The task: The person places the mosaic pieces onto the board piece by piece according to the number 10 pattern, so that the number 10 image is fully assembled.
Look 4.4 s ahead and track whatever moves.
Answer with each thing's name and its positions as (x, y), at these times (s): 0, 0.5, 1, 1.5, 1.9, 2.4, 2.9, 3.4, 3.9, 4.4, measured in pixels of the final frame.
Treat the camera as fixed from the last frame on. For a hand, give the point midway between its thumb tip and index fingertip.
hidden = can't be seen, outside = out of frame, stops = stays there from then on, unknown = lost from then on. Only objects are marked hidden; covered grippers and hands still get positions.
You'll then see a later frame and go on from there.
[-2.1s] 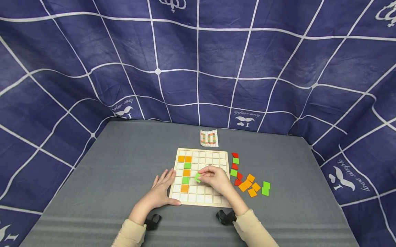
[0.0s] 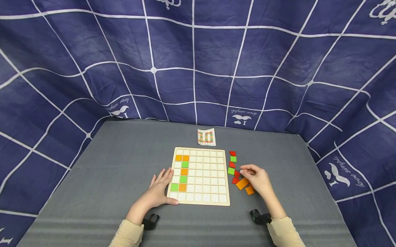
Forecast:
green square tile: (264, 183) (264, 183) (264, 182) (258, 176) (229, 173) (196, 180) (191, 186) stops
right hand: (240, 172) (261, 178) (264, 186) (257, 179) (228, 176) (194, 183) (188, 188) (187, 190) (191, 182) (227, 151)

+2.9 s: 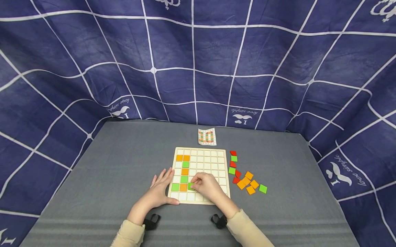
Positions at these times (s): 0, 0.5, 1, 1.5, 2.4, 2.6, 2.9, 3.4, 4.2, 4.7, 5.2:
red quarter-circle tile: (233, 153) (233, 153) (233, 153) (233, 153) (233, 152) (233, 152) (223, 150) (203, 158) stops
right hand: (188, 188) (188, 190) (192, 182) (227, 151) (231, 156) (231, 155) (220, 152) (201, 156) (197, 160) (203, 156) (228, 155)

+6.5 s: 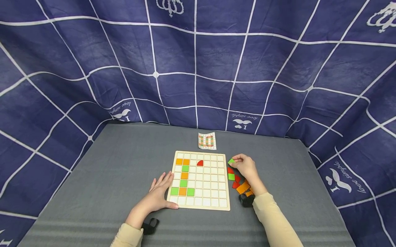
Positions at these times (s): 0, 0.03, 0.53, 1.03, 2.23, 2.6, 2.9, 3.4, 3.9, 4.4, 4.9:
green square tile: (231, 162) (231, 161) (210, 161) (200, 168) stops
green square tile: (231, 177) (231, 177) (231, 177) (231, 177) (231, 177) (231, 177) (231, 177) (231, 176) (231, 177) (228, 170) (205, 172)
right hand: (230, 163) (229, 163) (209, 162) (197, 169) (209, 164) (227, 161) (232, 168) (231, 178) (230, 180) (227, 173) (204, 173)

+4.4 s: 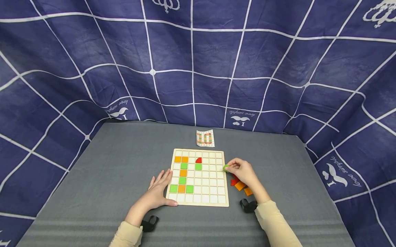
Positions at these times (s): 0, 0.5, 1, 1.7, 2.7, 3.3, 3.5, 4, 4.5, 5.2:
green square tile: (226, 167) (203, 169) (198, 173) stops
orange square tile: (247, 178) (247, 178) (247, 178) (247, 178) (247, 178) (247, 178) (248, 178) (248, 177) (244, 171) (206, 173)
right hand: (225, 170) (202, 170) (196, 174) (196, 176) (233, 167) (248, 177) (247, 179) (247, 180) (242, 175) (204, 176)

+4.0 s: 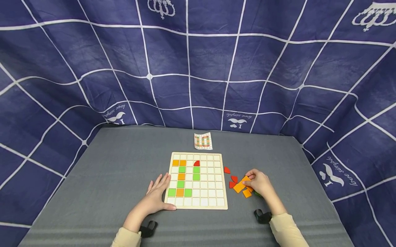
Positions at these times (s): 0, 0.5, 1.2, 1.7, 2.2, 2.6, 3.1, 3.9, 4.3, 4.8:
orange square tile: (246, 179) (242, 173) (204, 176) (197, 184) stops
red quarter-circle tile: (235, 178) (235, 178) (235, 178) (235, 178) (235, 178) (235, 178) (235, 178) (234, 177) (227, 175) (203, 183)
right hand: (245, 182) (240, 177) (202, 179) (194, 185) (193, 186) (210, 176) (232, 178) (232, 181) (224, 179) (200, 187)

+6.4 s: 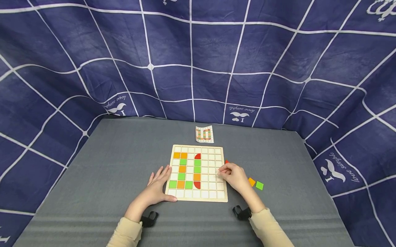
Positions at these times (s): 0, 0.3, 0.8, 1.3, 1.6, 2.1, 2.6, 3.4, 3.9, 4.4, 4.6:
orange square tile: hidden hidden (241, 179) (242, 178) (241, 175) (218, 177) (206, 183) stops
right hand: (217, 175) (235, 174) (238, 181) (239, 181) (239, 178) (216, 180) (203, 185) (202, 187) (221, 176) (229, 180) (228, 181)

